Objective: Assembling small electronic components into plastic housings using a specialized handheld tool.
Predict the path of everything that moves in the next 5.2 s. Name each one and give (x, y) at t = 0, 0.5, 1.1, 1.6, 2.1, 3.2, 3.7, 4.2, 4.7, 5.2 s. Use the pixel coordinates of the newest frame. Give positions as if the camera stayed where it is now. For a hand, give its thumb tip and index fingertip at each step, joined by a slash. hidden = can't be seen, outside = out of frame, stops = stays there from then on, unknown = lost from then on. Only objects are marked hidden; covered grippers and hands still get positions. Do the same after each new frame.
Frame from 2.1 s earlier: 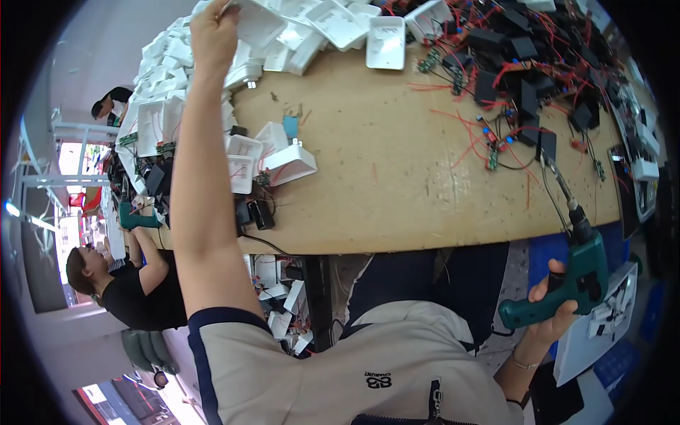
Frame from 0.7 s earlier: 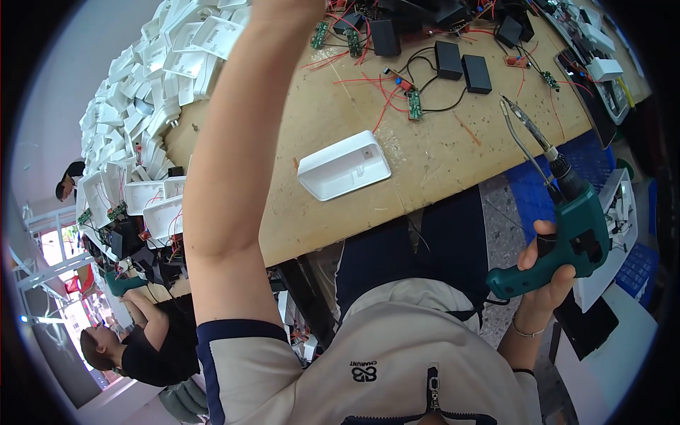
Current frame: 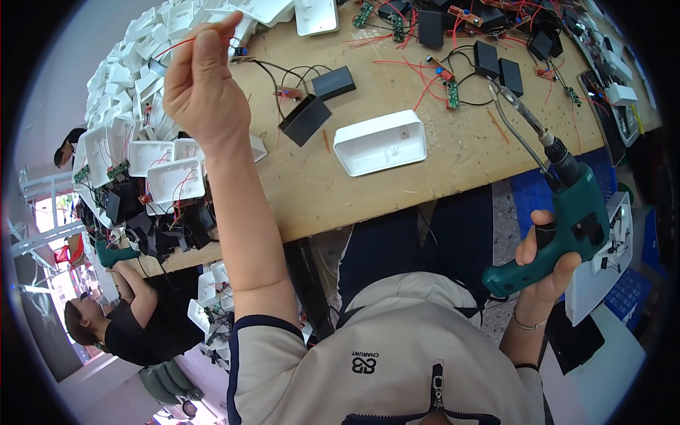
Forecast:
green soldering gun: (576, 212) (518, 160) (486, 132) (485, 132) (555, 192) (508, 240) (507, 234) stops
white plastic housing: (380, 143) (380, 143) (380, 143) (380, 143) (380, 143) (400, 133) stops
black box with wired circuit board: (305, 119) (303, 171) (318, 167) (311, 163) (304, 166) stops
left hand: (204, 38)/(212, 26) (350, 167)/(317, 124) (401, 190)/(397, 147) (385, 179)/(389, 165) (381, 172)/(383, 163) (386, 152)/(386, 142) (387, 148)/(387, 141) stops
right hand: (578, 262)/(559, 198) (540, 203)/(496, 145) (514, 162)/(466, 122) (511, 162)/(463, 121) (553, 253)/(528, 175) (483, 294)/(494, 237) (478, 299)/(489, 241) (475, 290)/(491, 237) (475, 297)/(495, 231) (474, 294)/(495, 230)

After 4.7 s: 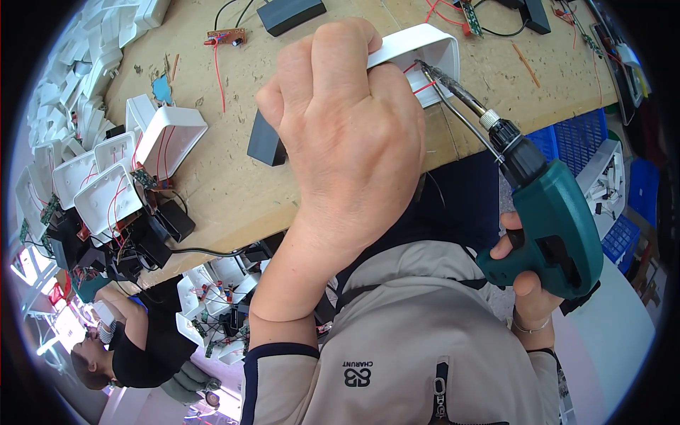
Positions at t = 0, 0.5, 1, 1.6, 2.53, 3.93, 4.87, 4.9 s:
green soldering gun: (551, 210) (549, 208) (553, 213) (552, 218) (567, 251) (570, 240) (570, 231) (569, 230)
white plastic housing: (410, 65) (409, 65) (410, 65) (403, 65) (413, 69) (405, 67) (423, 47) (424, 47)
left hand: (389, 88)/(383, 80) (391, 87)/(384, 79) (389, 89)/(385, 80) (385, 88)/(380, 78) (397, 87)/(388, 82) (403, 88)/(399, 75) (409, 55)/(409, 50) (408, 53)/(407, 49)
right hand: (524, 295)/(528, 197) (523, 292)/(528, 196) (526, 296)/(528, 201) (524, 303)/(524, 207) (545, 317)/(529, 244) (542, 310)/(541, 218) (541, 303)/(534, 213) (540, 303)/(535, 212)

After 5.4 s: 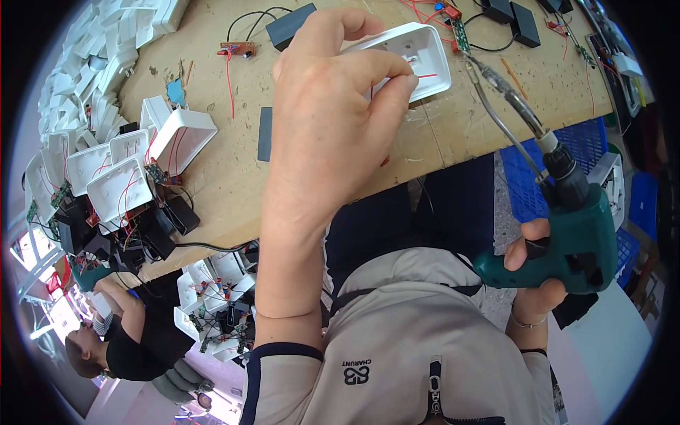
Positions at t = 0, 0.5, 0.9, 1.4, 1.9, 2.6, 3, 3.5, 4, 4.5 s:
green soldering gun: (579, 228) (579, 230) (568, 229) (561, 229) (555, 225) (552, 217) stops
white plastic housing: (399, 64) (419, 71) (419, 69) (419, 76) (422, 76) stops
left hand: (410, 76)/(409, 62) (423, 83)/(422, 70) (409, 73)/(408, 66) (400, 72)/(399, 69) (403, 86)/(399, 80) (404, 87)/(402, 84) (402, 90)/(397, 90) (396, 97)/(391, 96) unknown
right hand: (558, 300)/(541, 213) (558, 302)/(546, 211) (547, 296)/(535, 218) (534, 297)/(529, 215) (526, 295)/(527, 209) (521, 290)/(526, 205) (521, 286)/(522, 206) (514, 287)/(527, 209) (502, 301)/(523, 218) (503, 302)/(532, 203)

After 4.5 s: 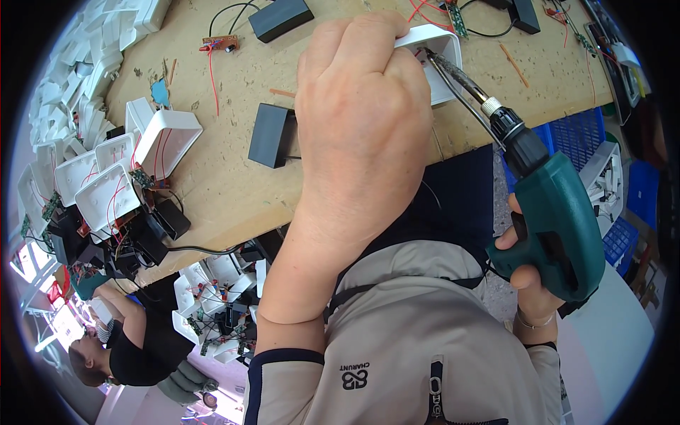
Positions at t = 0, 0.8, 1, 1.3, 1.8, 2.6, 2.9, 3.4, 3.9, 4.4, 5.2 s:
green soldering gun: (555, 207) (564, 238) (572, 244) (586, 233) (603, 223) (598, 189) (596, 188) (598, 193) (601, 191) (602, 184) (601, 201)
white plastic housing: (424, 64) (416, 62) (420, 62) (409, 72) (321, 89) (32, 229) (41, 229) hidden hidden hidden hidden
white plastic housing: hidden hidden hidden hidden hidden hidden hidden hidden hidden outside (368, 75)
left hand: (396, 85)/(391, 84) (386, 94)/(382, 54) (383, 95)/(378, 44) (374, 92)/(362, 29) (325, 135)/(256, 62) (39, 226)/(46, 223) (38, 247)/(44, 236) (39, 292)/(46, 269) unknown
right hand: (507, 300)/(536, 195) (512, 318)/(536, 220) (530, 319)/(544, 217) (558, 302)/(559, 206) (581, 284)/(575, 203) (589, 233)/(573, 175) (588, 234)/(571, 176) (588, 246)/(579, 176) (592, 249)/(586, 171) (598, 237)/(589, 167) (593, 258)/(588, 180)

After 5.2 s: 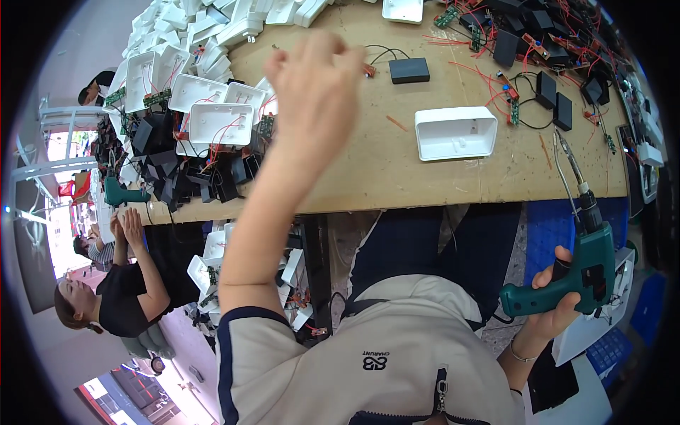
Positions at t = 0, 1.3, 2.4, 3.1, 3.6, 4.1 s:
green soldering gun: (590, 259) (547, 157) (571, 270) (548, 259) (544, 246) (542, 242)
black box with wired circuit board: (409, 70) (363, 163) stops
left hand: (349, 72)/(360, 58) (447, 178)/(471, 167) (457, 154)/(459, 152) (457, 140)/(458, 135) (453, 140)/(451, 138) (455, 140)/(451, 139)
right hand: (576, 300)/(583, 246) (567, 191)/(530, 139) (546, 316)/(555, 254) (518, 315)/(529, 253) (519, 292)/(533, 242) (513, 288)/(531, 240)

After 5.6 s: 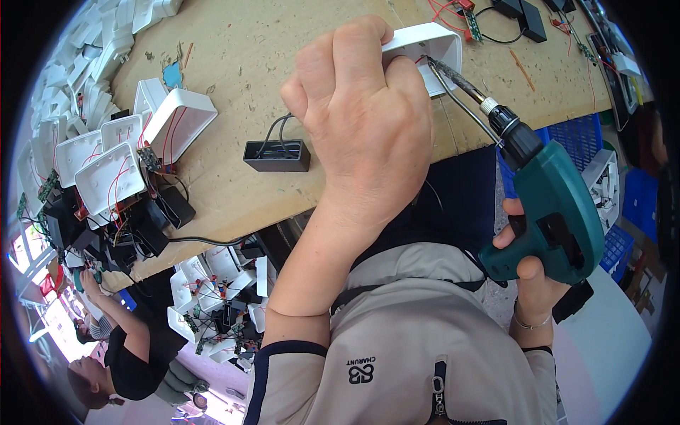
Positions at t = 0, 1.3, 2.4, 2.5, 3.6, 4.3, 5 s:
green soldering gun: (552, 195) (579, 234) (580, 225) (575, 223) (560, 185) (562, 180) (561, 195)
white plastic housing: (415, 61) (395, 70) (410, 61) (410, 60) (415, 60) hidden hidden
left hand: (395, 78)/(394, 79) (387, 171)/(401, 157) (412, 75)/(408, 66) (409, 71)/(403, 62) (400, 65)/(397, 56) unknown
right hand: (528, 274)/(533, 186) (558, 305)/(555, 211) (560, 294)/(554, 205) (552, 292)/(549, 203) (544, 259)/(533, 178) (538, 258)/(540, 181) (528, 276)/(546, 182)

